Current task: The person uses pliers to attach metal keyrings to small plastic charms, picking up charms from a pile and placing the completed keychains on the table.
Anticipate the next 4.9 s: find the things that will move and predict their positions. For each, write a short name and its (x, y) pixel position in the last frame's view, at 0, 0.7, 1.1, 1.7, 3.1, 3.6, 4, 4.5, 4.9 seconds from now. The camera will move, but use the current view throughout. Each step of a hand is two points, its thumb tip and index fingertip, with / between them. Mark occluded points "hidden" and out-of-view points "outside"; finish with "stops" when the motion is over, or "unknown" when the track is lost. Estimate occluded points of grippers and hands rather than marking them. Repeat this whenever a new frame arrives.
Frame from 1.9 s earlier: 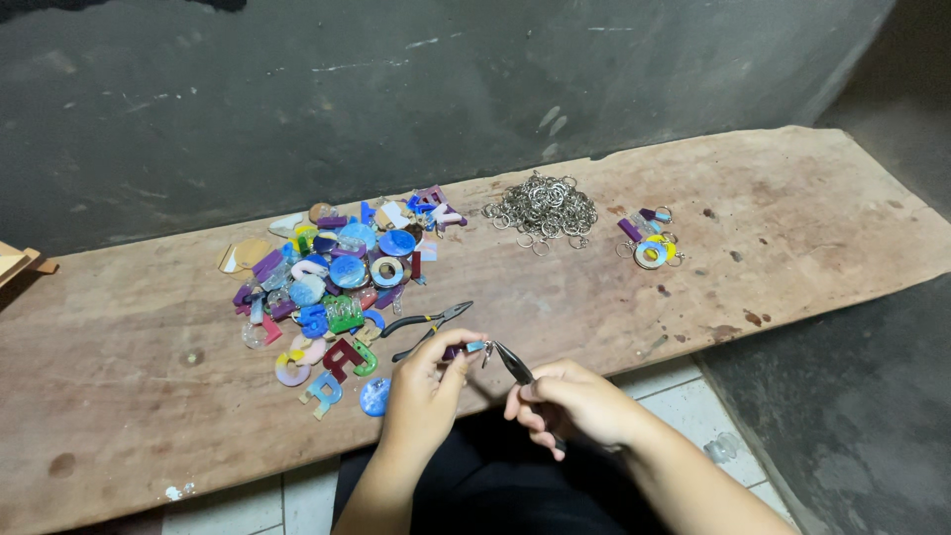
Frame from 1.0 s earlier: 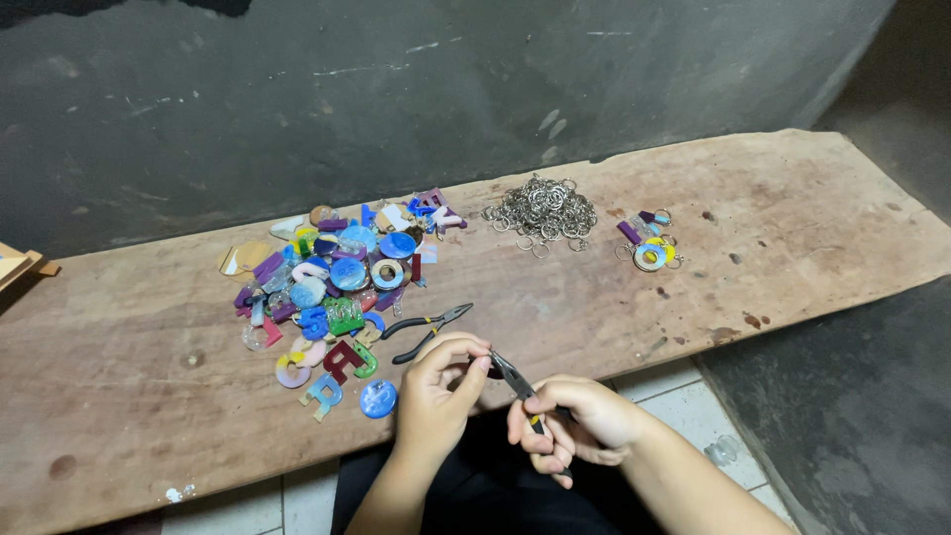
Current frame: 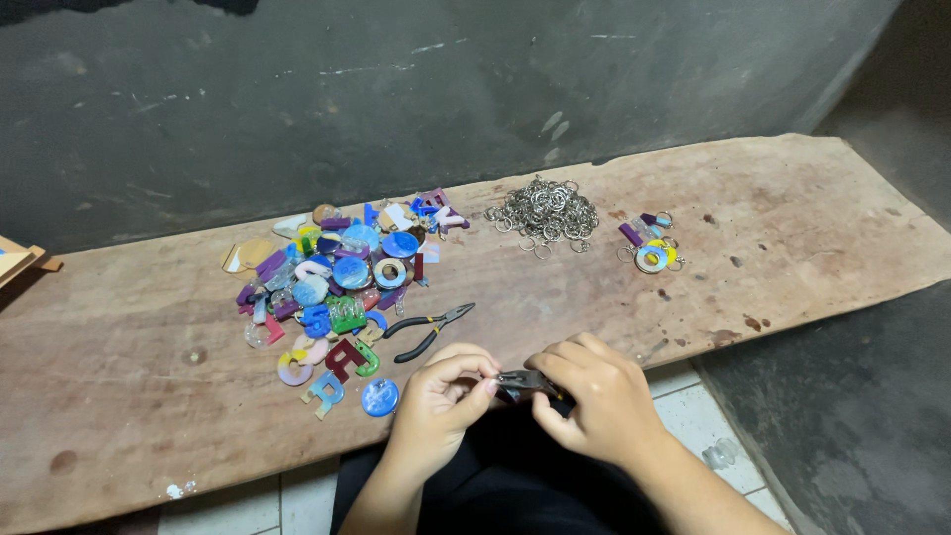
black-handled needle-nose pliers: (539, 383) (539, 397) (539, 393) (567, 372) (653, 250) (699, 221) (648, 228) (558, 281) (555, 279)
blue and purple charm keychain: (507, 391) (507, 411) (508, 408) (504, 389) (620, 259) (666, 229) (662, 226) stops
left hand: (495, 379)/(500, 381) (500, 399)/(498, 408) (498, 397)/(499, 403) (490, 376)/(493, 381) (381, 344)/(387, 340) (365, 360)/(371, 358) (387, 369)/(387, 363) (385, 369)/(387, 364) (372, 305)/(337, 275)
right hand: (537, 386)/(529, 373) (537, 384)/(531, 380) (531, 386)/(527, 378) (543, 379)/(526, 366) (630, 257)/(628, 258) (681, 225)/(679, 235) (629, 227)/(646, 232) (552, 293)/(555, 269) (553, 290)/(554, 272)

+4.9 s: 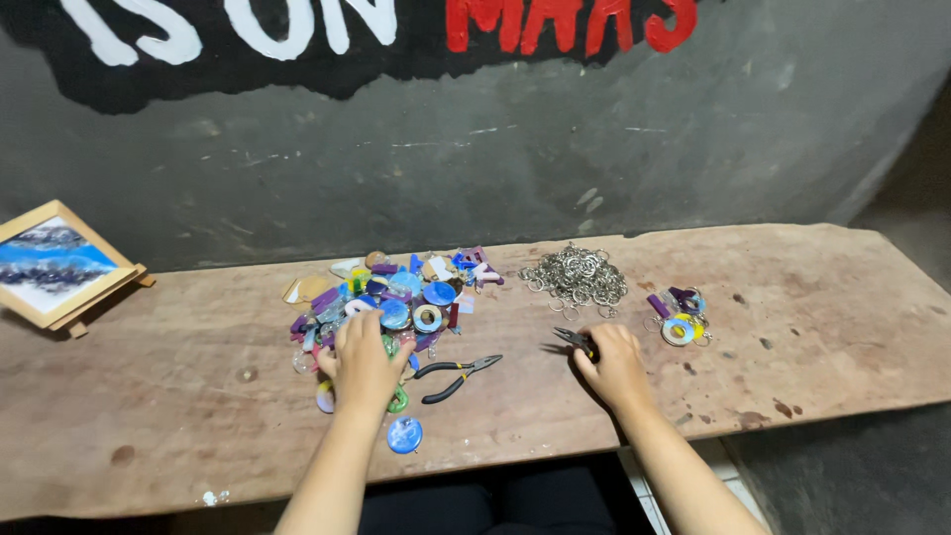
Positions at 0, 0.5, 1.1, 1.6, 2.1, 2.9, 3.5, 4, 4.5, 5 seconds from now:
dark red ring charm: hidden hidden hidden (441, 329) (441, 329) (462, 340) (508, 393) stops
white and blue ring charm: (426, 317) (426, 317) (443, 345) (402, 319) (379, 315) (342, 307) stops
left hand: (408, 347)/(381, 316) (389, 324)/(384, 299) (447, 356)/(447, 326) (414, 329)/(413, 310) (353, 294)/(364, 282) (467, 361)/(473, 321) (519, 418)/(521, 378) (511, 403)/(499, 400) (495, 395)/(488, 400) (494, 397)/(489, 401)

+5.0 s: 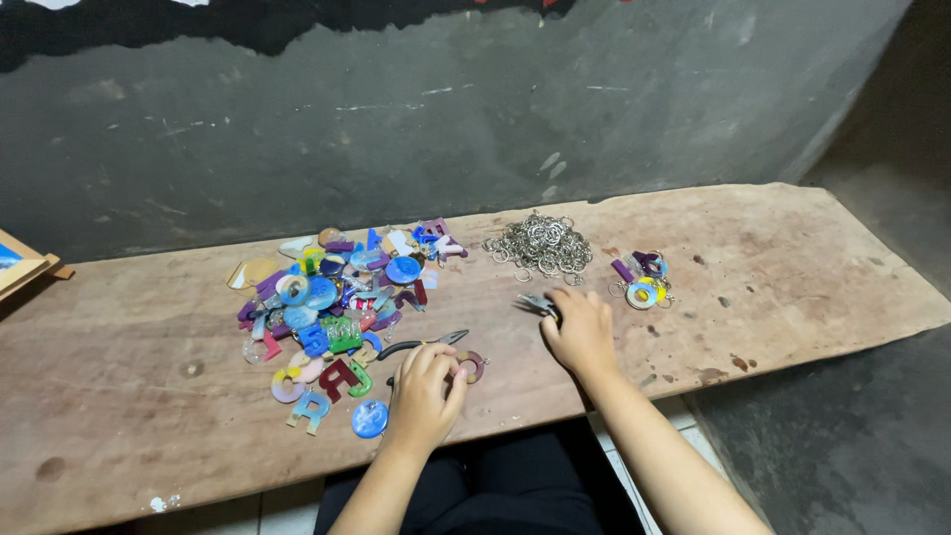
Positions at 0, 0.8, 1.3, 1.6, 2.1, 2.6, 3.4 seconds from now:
black-handled needle-nose pliers: (545, 308) (538, 292) (544, 293) (568, 286) (554, 291) stops
left hand: (462, 373)/(456, 377) (460, 373)/(455, 378) (458, 374)/(455, 378) (458, 374)/(455, 378) (460, 372)/(454, 379) (461, 373)/(453, 380) (458, 353)/(457, 361)
right hand: (548, 320)/(547, 296) (545, 304)/(540, 265) (549, 309)/(544, 272) (563, 295)/(560, 279) (553, 304)/(551, 273) (553, 310)/(553, 292) (551, 308)/(550, 293)

